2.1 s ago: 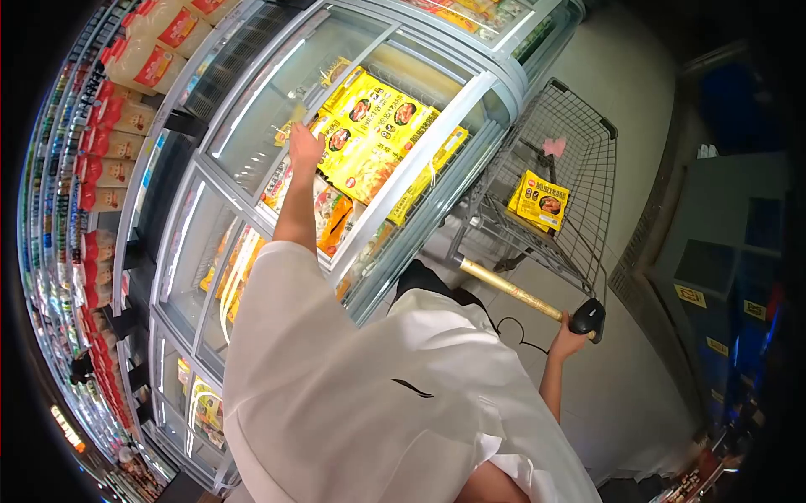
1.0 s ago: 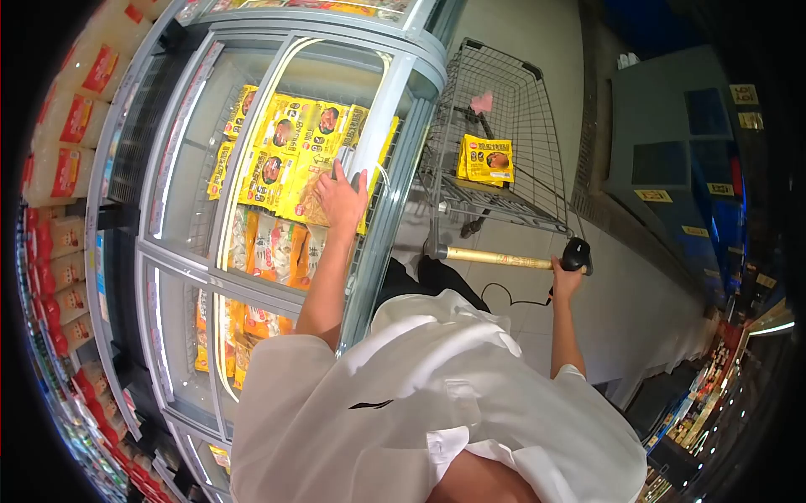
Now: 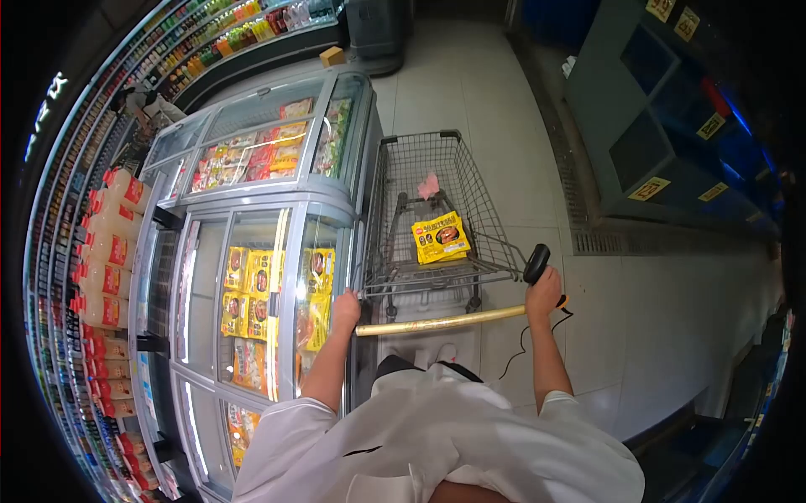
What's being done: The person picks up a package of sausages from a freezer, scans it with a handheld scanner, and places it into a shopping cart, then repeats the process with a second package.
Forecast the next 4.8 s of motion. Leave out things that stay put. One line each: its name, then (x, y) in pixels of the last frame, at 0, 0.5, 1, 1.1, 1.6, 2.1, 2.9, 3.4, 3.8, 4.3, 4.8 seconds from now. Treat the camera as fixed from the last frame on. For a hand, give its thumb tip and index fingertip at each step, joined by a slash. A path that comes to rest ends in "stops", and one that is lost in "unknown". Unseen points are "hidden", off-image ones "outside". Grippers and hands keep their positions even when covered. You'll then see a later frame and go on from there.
wire shopping cart with yellow handle: (435, 226) (456, 166) (455, 109) (454, 99) (446, 61) (416, 37) (360, 21) (321, 23) (291, 32) (259, 43) (232, 59)
black handheld barcode scanner: (536, 264) (542, 206) (537, 144) (534, 132) (519, 75) (483, 34) (413, 7) (364, 4) (330, 9) (291, 19) (258, 34)
yellow sausage package with clear back: (440, 238) (454, 199) (459, 152) (458, 145) (451, 106) (424, 79) (373, 59) (336, 58) (309, 64) (278, 72) (251, 86)
left hand: (356, 290)/(350, 294) (373, 219)/(364, 229) (391, 150)/(385, 159) (395, 136)/(389, 145) (410, 96)/(405, 104) (401, 66)/(400, 73) (360, 42)/(360, 46) (323, 39)/(325, 43) (295, 47)/(296, 50) (262, 59)/(263, 62) (240, 71)/(241, 73)
right hand: (538, 283)/(545, 272) (544, 226)/(551, 214) (540, 159)/(545, 150) (538, 145)/(543, 137) (524, 83)/(527, 75) (488, 38)/(489, 33) (418, 9)/(418, 5) (369, 4)/(367, 0) (335, 8)/(333, 6) (296, 18)/(294, 16) (262, 32)/(260, 31)

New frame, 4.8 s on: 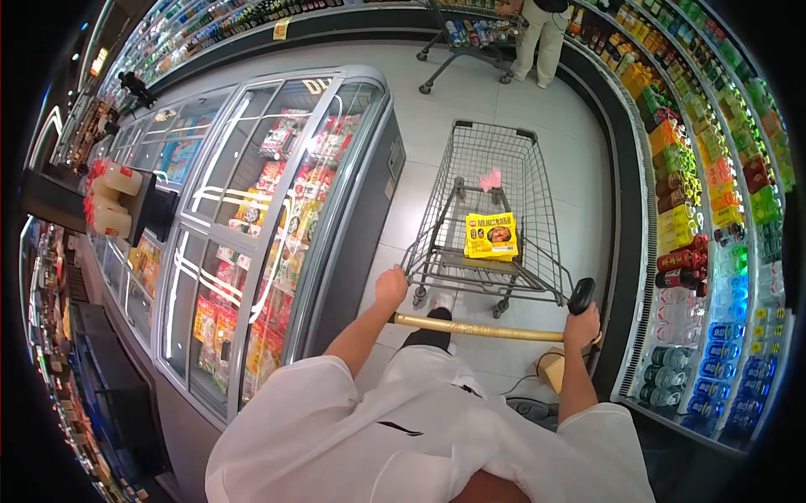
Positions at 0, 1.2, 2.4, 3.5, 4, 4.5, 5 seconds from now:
wire shopping cart with yellow handle: (489, 224) (450, 58) (367, 29) (296, 40) (267, 41) (242, 47) (223, 49)
black handheld barcode scanner: (581, 297) (531, 66) (421, 8) (342, 11) (303, 13) (273, 21) (251, 28)
yellow sausage package with clear back: (491, 235) (455, 62) (374, 30) (301, 39) (271, 40) (247, 46) (227, 48)
left hand: (402, 270)/(397, 274) (416, 107)/(414, 114) (367, 68)/(368, 74) (294, 68)/(296, 72) (270, 62)/(271, 68) (241, 69)/(242, 73) (217, 70)/(217, 74)
right hand: (580, 311)/(587, 306) (538, 73)/(539, 68) (429, 11)/(429, 6) (347, 12)/(346, 8) (308, 14)/(307, 10) (277, 21)/(276, 18) (255, 28)/(254, 25)

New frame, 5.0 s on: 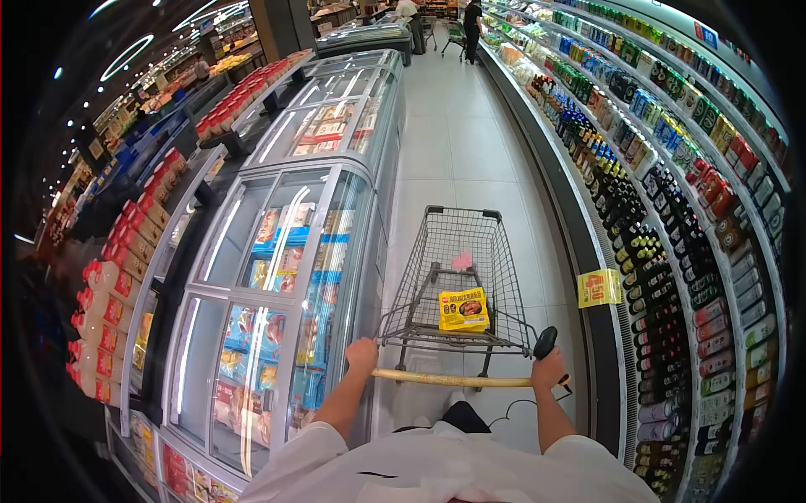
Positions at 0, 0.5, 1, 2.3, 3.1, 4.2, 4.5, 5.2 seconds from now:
wire shopping cart with yellow handle: (458, 293) (463, 196) (447, 139) (435, 74) (435, 54) (424, 40) (420, 37) (397, 34)
black handheld barcode scanner: (545, 343) (537, 226) (508, 158) (473, 81) (463, 59) (448, 42) (442, 38) (418, 33)
yellow sausage package with clear back: (463, 309) (469, 207) (452, 147) (438, 77) (437, 56) (426, 42) (422, 39) (399, 35)
left hand: (377, 340)/(368, 348) (401, 239)/(393, 252) (398, 171)/(392, 182) (404, 88)/(401, 94) (408, 64)/(405, 68) (405, 48)/(404, 51) (404, 45)/(403, 47) (385, 42)/(384, 43)
right hand: (545, 360)/(552, 353) (541, 240)/(545, 232) (512, 168)/(515, 163) (474, 85)/(476, 82) (464, 61)/(465, 59) (449, 44)/(450, 42) (444, 39)/(444, 38) (420, 33)/(420, 32)

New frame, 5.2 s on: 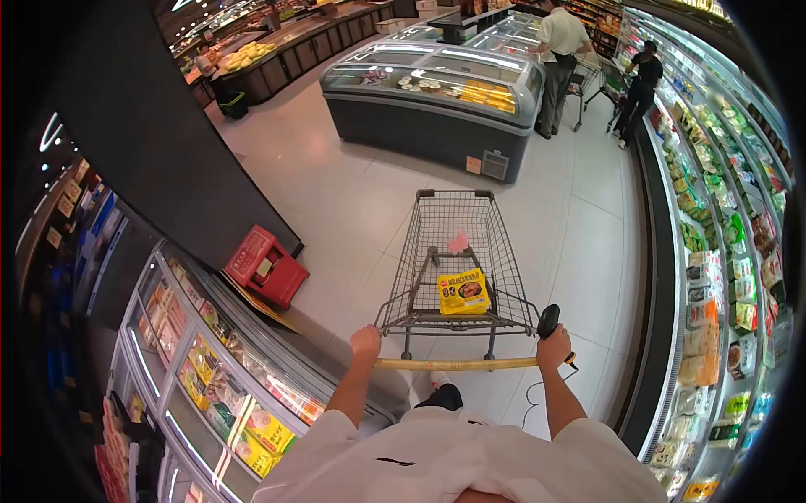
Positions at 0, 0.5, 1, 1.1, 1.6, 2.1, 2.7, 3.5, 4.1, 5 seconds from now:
wire shopping cart with yellow handle: (457, 277) (403, 186) (354, 138) (343, 131) (305, 116) (280, 111) (249, 122) (211, 136) (179, 164) (137, 225)
black handheld barcode scanner: (548, 322) (485, 204) (421, 135) (405, 123) (353, 104) (318, 93) (281, 99) (237, 112) (198, 138) (149, 199)
yellow sausage package with clear back: (462, 290) (408, 194) (361, 144) (348, 136) (310, 120) (285, 112) (254, 122) (214, 135) (181, 162) (140, 222)
left hand: (377, 328)/(372, 333) (349, 239)/(347, 244) (319, 192)/(318, 195) (310, 183)/(309, 186) (279, 159)/(280, 162) (265, 147)/(264, 151) (243, 150)/(244, 155) (210, 153)/(211, 156) (185, 173)/(186, 174) (147, 229)/(149, 231)
right hand: (549, 334)/(556, 328) (492, 216)/(495, 207) (427, 141)/(428, 134) (411, 129)/(412, 123) (358, 107)/(358, 103) (322, 94)/(322, 91) (285, 100)/(284, 97) (240, 110)/(239, 109) (201, 136)/(200, 134) (152, 195)/(150, 194)

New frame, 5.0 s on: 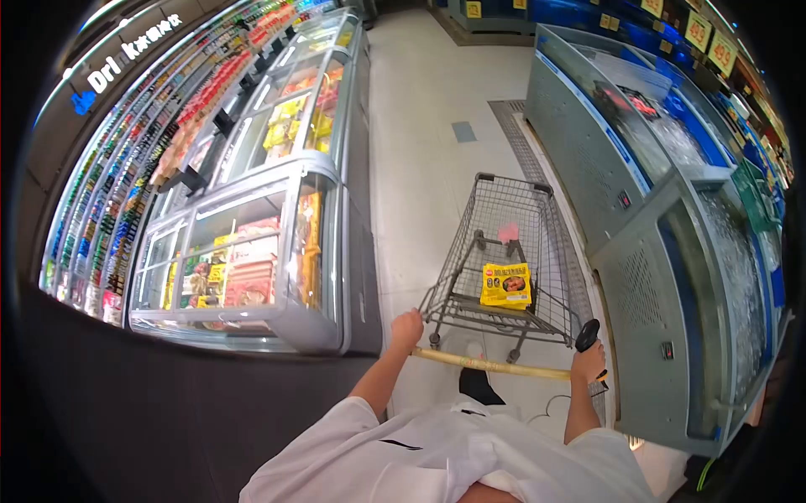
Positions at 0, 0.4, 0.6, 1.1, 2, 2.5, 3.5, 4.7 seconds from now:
wire shopping cart with yellow handle: (504, 270) (461, 159) (442, 132) (405, 80) (380, 35) (375, 22) (370, 6) (362, 1)
black handheld barcode scanner: (587, 336) (550, 201) (525, 165) (475, 97) (424, 39) (413, 27) (399, 8) (388, 1)
yellow sausage package with clear back: (506, 284) (472, 208) (458, 185) (429, 136) (398, 79) (395, 61) (387, 37) (377, 27)
left hand: (423, 315)/(415, 319) (402, 222)/(397, 231) (390, 190)/(385, 198) (369, 128)/(366, 135) (354, 65)/(353, 70) (353, 45)/(351, 49) (354, 23)/(353, 26) (351, 13)/(350, 16)
right hand: (587, 354)/(595, 349) (555, 216)/(561, 206) (532, 178)/(535, 168) (479, 104)/(482, 98) (426, 43)/(428, 38) (414, 30)/(416, 26) (400, 9)/(401, 7) (389, 2)/(390, 0)

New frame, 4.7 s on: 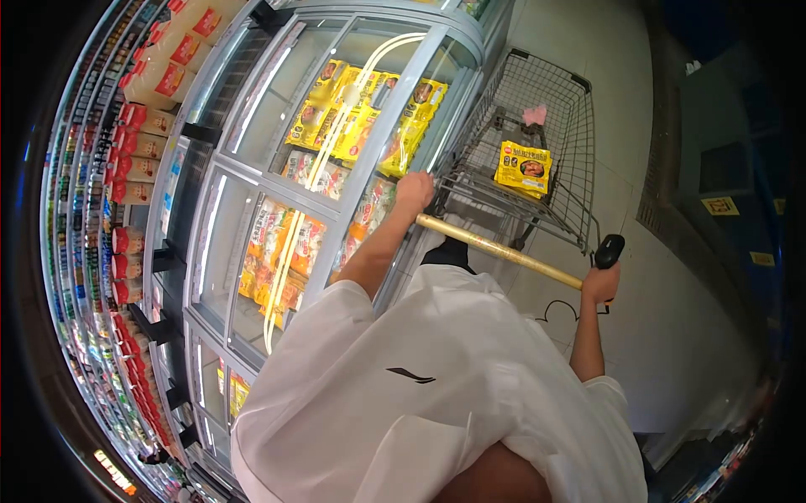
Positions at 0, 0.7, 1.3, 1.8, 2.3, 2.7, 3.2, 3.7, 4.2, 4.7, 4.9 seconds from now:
wire shopping cart with yellow handle: (523, 161) (510, 121) (520, 134) (533, 139) (540, 154) (540, 150) (548, 145) (508, 195) stops
black handheld barcode scanner: (608, 251) (609, 226) (605, 225) (619, 209) (619, 208) (618, 206) (620, 202) (702, 242) (675, 162) (647, 113) (651, 106)
yellow sausage package with clear back: (524, 167) (523, 150) (523, 150) (523, 150) (525, 151) (518, 152) (523, 134) (583, 104) (599, 106) (557, 97) (565, 97)
sliding glass freezer lid: (343, 111) (350, 109) (283, 80) stops
left hand: (434, 176)/(424, 181) (390, 77)/(381, 80) (320, 68)/(305, 76) (481, 86)/(475, 82) (534, 172)/(535, 144) (523, 161)/(530, 150) (521, 135)/(515, 137) (569, 100)/(572, 100) (561, 114)/(570, 109) (526, 132)/(519, 97) (511, 113)/(504, 82)
right hand: (600, 267)/(609, 264) (602, 241)/(612, 234) (604, 240)/(612, 232) (615, 223)/(625, 215) (615, 213)/(622, 211) (614, 210)/(622, 208) (618, 209)/(625, 206) (688, 235)/(691, 246) (652, 157)/(661, 155) (611, 109)/(628, 104) (611, 103)/(627, 95)

